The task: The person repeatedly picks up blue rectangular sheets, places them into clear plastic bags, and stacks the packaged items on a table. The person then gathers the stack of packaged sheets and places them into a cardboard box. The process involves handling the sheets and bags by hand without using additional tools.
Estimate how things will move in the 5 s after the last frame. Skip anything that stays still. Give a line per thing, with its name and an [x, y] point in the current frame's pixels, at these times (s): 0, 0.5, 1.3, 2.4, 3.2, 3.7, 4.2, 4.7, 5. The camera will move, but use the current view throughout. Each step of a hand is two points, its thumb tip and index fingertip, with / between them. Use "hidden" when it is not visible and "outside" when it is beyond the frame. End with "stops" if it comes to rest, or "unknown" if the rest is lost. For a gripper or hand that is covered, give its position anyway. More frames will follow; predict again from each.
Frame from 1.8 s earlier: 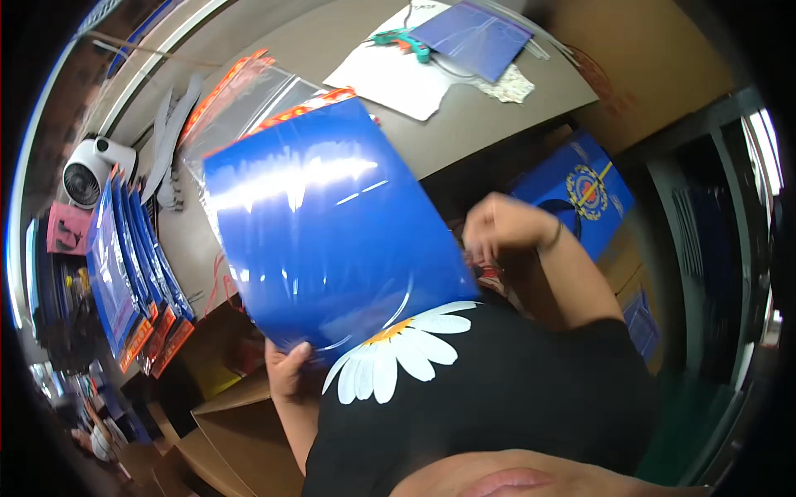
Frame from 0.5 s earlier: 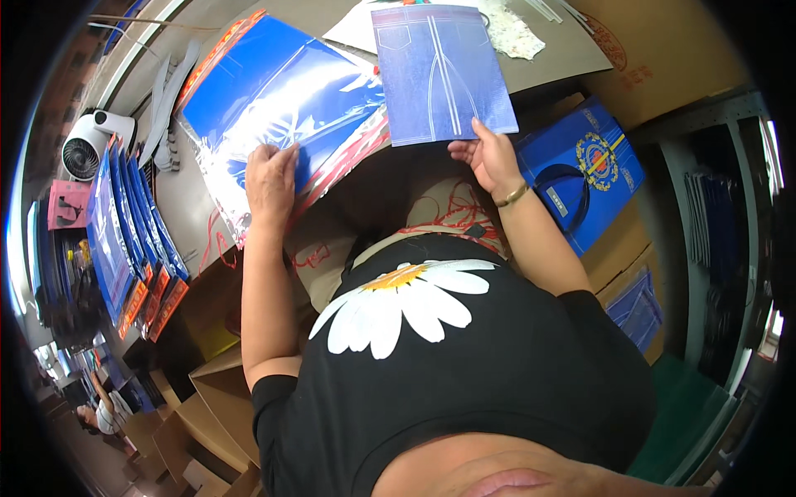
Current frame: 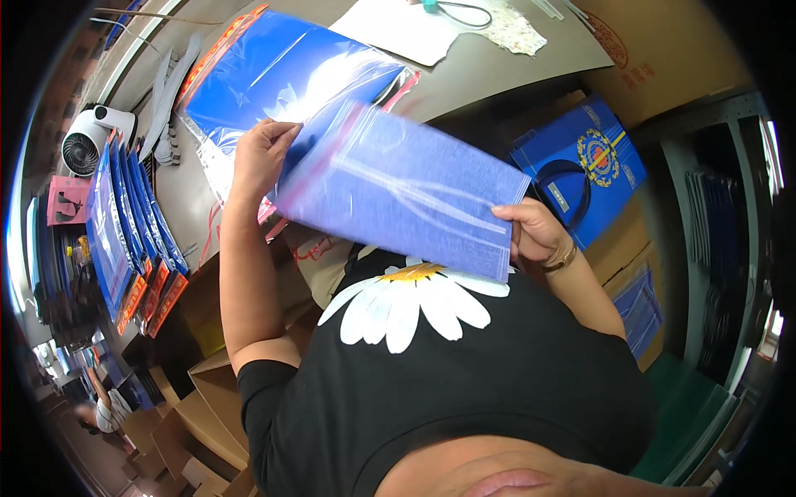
blue sheet in clear plastic bag: [292, 89] [280, 92] [285, 102] [284, 100] [293, 126] [284, 121] [269, 113] [218, 96] [125, 234]
denim-print paper trousers: [404, 190] [413, 154] [276, 109] [277, 99] [284, 116] [278, 114] [276, 113] [237, 76] hidden
left hand: [297, 130]/[296, 129] [293, 126]/[295, 121] [314, 168]/[301, 138] [321, 170]/[304, 136] [265, 235]/[284, 191] [247, 211]/[250, 202] [260, 211]/[259, 207] [320, 215]/[235, 176] [238, 214]/[180, 194]
right hand: [497, 207]/[479, 211] [498, 189]/[480, 190] [430, 113]/[423, 110] [415, 99]/[414, 94] [496, 170]/[480, 155] [397, 168]/[409, 179] [360, 91]/[352, 99] [275, 95]/[263, 41] [259, 341]/[199, 307]

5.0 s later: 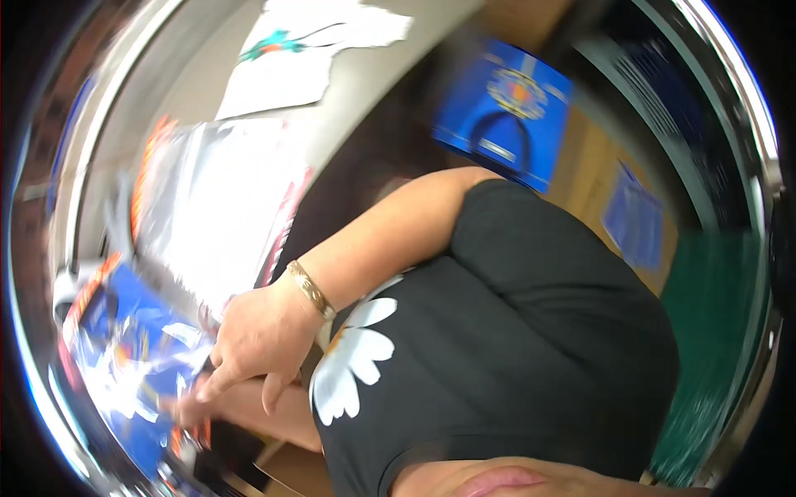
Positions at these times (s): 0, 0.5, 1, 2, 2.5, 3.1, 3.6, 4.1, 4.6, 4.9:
blue sheet in clear plastic bag: [134, 360] [136, 340] stops
bunch of denim-print paper trousers: [634, 217] [634, 217] [634, 217] [675, 211] [661, 210] [648, 211] [662, 207] [623, 18] [367, 8] [380, 26]
left hand: [218, 306]/[163, 310] [195, 282]/[154, 276] [188, 255]/[155, 237] [160, 252]/[132, 223] [202, 204]/[179, 173] [206, 229]/[175, 202] [214, 210]/[195, 189] [258, 198]/[210, 174] [254, 265]/[213, 257] [247, 244]/[218, 233]
right hand: [273, 407]/[213, 397] [609, 162]/[619, 161] [612, 246]/[636, 252] [635, 226]/[645, 223] [598, 220]/[623, 215] [605, 222]/[620, 217] [643, 233]/[643, 233] [642, 48]/[647, 37] [365, 67]/[384, 47] [476, 70]/[494, 48]

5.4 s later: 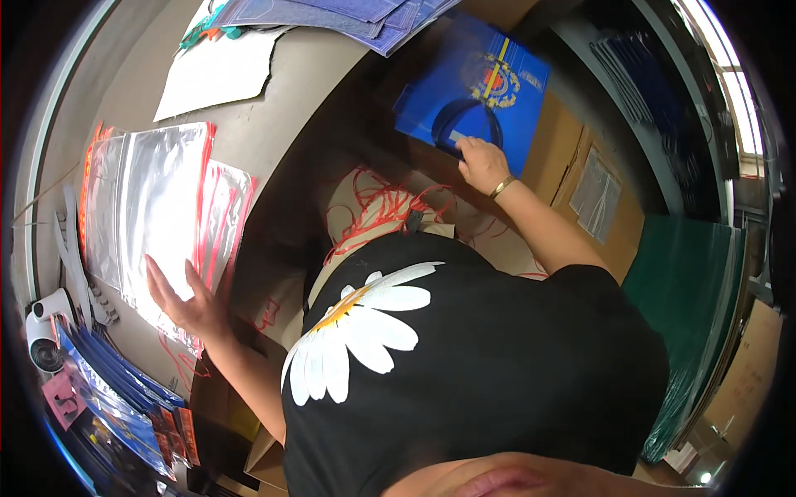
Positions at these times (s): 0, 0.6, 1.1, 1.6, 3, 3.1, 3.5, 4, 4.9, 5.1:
blue printed paper shirt sheet: [475, 93] [423, 80] outside [340, 85] [235, 221] [228, 219] [191, 227] [188, 216] [199, 246] [253, 251]
clear plastic bag with orange header: [149, 211] [149, 211] [149, 211] [162, 227] [126, 263] [125, 267] [121, 273] [127, 269] [69, 190] [114, 204]
left hand: [182, 263]/[146, 255] [315, 195]/[321, 180] [187, 233]/[170, 230] [188, 240]/[185, 235] [162, 307]/[141, 297] [162, 312]/[136, 311] [147, 326]/[123, 337] [157, 301]/[136, 328] [103, 307]/[105, 282] [144, 284]/[148, 273]
right hand: [463, 163]/[462, 149] [715, 53]/outside unknown

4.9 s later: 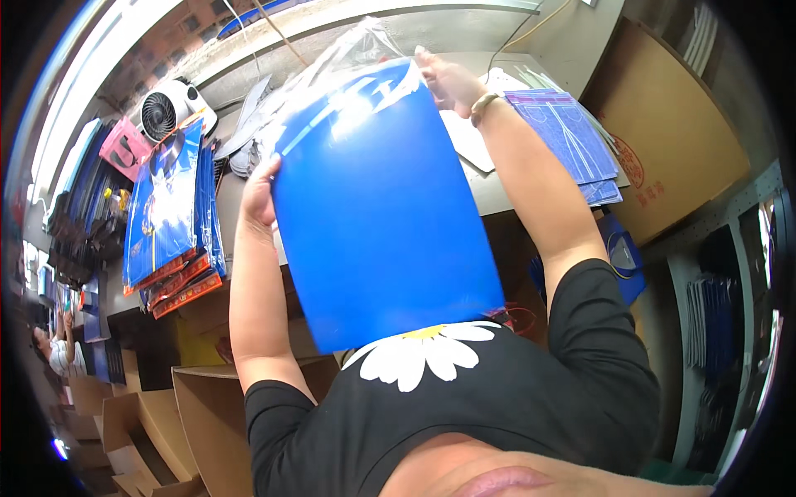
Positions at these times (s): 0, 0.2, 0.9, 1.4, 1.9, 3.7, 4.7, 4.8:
blue printed paper shirt sheet: [379, 211] [391, 254] [392, 260] [395, 259] [390, 264] [370, 167] [371, 148] [372, 148]
clear plastic bag with orange header: [342, 81] [344, 127] [354, 139] [359, 142] [359, 148] [368, 166] [368, 148] [370, 147]
denim-print paper trousers: [566, 134] [566, 134] [566, 134] [566, 134] [566, 134] [550, 133] [439, 249] [454, 231]
left hand: [276, 155]/[292, 149] [306, 186]/[310, 186] [295, 203]/[303, 204] [302, 199]/[317, 202] [300, 206]/[312, 208] [368, 231]/[357, 187] [361, 181]/[363, 180] [364, 178]/[363, 179]
right hand: [417, 61]/[410, 78] [423, 131]/[418, 135] [442, 157]/[447, 178] [446, 152]/[438, 167] [452, 172]/[453, 194] [555, 173]/[564, 183] [519, 271]/[501, 268] [524, 264]/[508, 258]

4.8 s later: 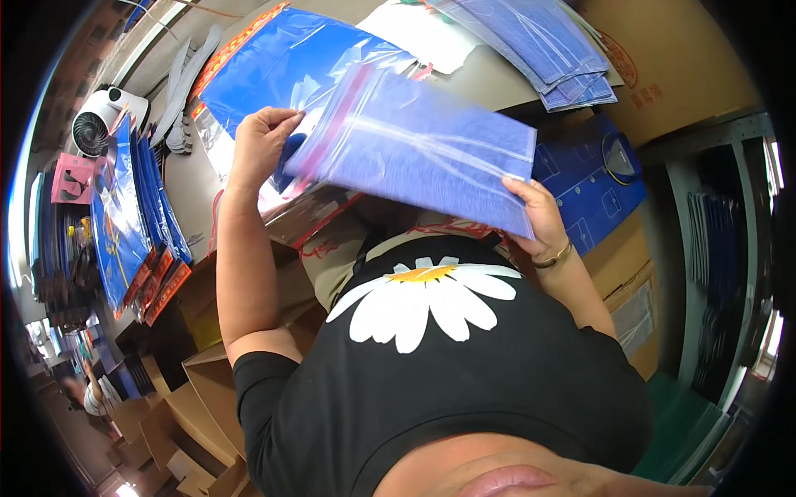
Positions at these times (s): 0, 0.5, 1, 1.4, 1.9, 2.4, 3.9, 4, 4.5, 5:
blue printed paper shirt sheet: [302, 77] [299, 81] [308, 89] [312, 97] [318, 94] [323, 117] [355, 117] [358, 116] [339, 112] [328, 96]
clear plastic bag with orange header: [298, 77] [297, 81] [306, 89] [312, 97] [318, 94] [323, 119] [355, 117] [358, 116] [339, 112] [327, 94]
denim-print paper trousers: [417, 149] [446, 127] [315, 76] [296, 85] [303, 79] [303, 99] [356, 92] [357, 94] [342, 92] [318, 81]
left hand: [298, 114]/[300, 114] [306, 113]/[303, 112] [321, 134]/[322, 126] [333, 169]/[323, 136] [338, 176]/[327, 134] [276, 214]/[291, 171] [358, 225]/[370, 208] [363, 220]/[374, 210] [311, 211]/[310, 202] [295, 199]/[239, 186]
right hand: [508, 180]/[487, 173] [530, 166]/[508, 161] [379, 128]/[366, 138] [453, 112]/[449, 107] [453, 161]/[453, 158] [498, 191]/[498, 176] [503, 126]/[479, 98] [506, 123]/[485, 96] [464, 108]/[469, 110] [416, 91]/[399, 96]

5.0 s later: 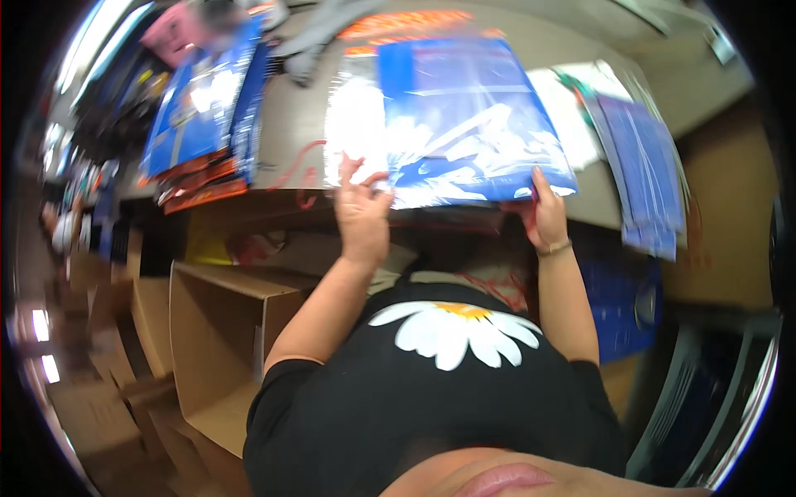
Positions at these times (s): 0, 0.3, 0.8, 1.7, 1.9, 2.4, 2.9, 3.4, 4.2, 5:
blue printed paper shirt sheet: [466, 124] [505, 96] [390, 160] [193, 98] [180, 114] [207, 111] [221, 109] [189, 99] hidden [216, 335]
clear plastic bag with orange header: [466, 122] [502, 97] [390, 160] [194, 102] [181, 117] [208, 114] [222, 111] [191, 100] hidden [220, 336]
denim-print paper trousers: [466, 106] [518, 79] [364, 191] [191, 99] [178, 112] [211, 98] [225, 89] [196, 83] hidden [209, 333]
stack of bagged blue sheets: [211, 114] [211, 114] [211, 114] [211, 114] [211, 114] [231, 119] [246, 116] [218, 104] [213, 67] [245, 321]
left hand: [391, 194]/[347, 150] [281, 135]/[252, 117] [237, 166]/[247, 135] [153, 149]/[117, 170] [128, 152]/[113, 167] [157, 110]/[184, 110] [179, 116]/[185, 133] [139, 129]/[131, 118] [181, 143]/[133, 162] [219, 371]/[232, 360]
right hand: [539, 167]/[520, 161] [622, 148]/[609, 146] [534, 144]/[511, 137] [445, 144]/[447, 112] [307, 48]/[316, 72] [256, 45]/[259, 70] [276, 54]/[283, 74] [283, 42]/[289, 51] [311, 11]/[302, 31] [189, 306]/[205, 307]

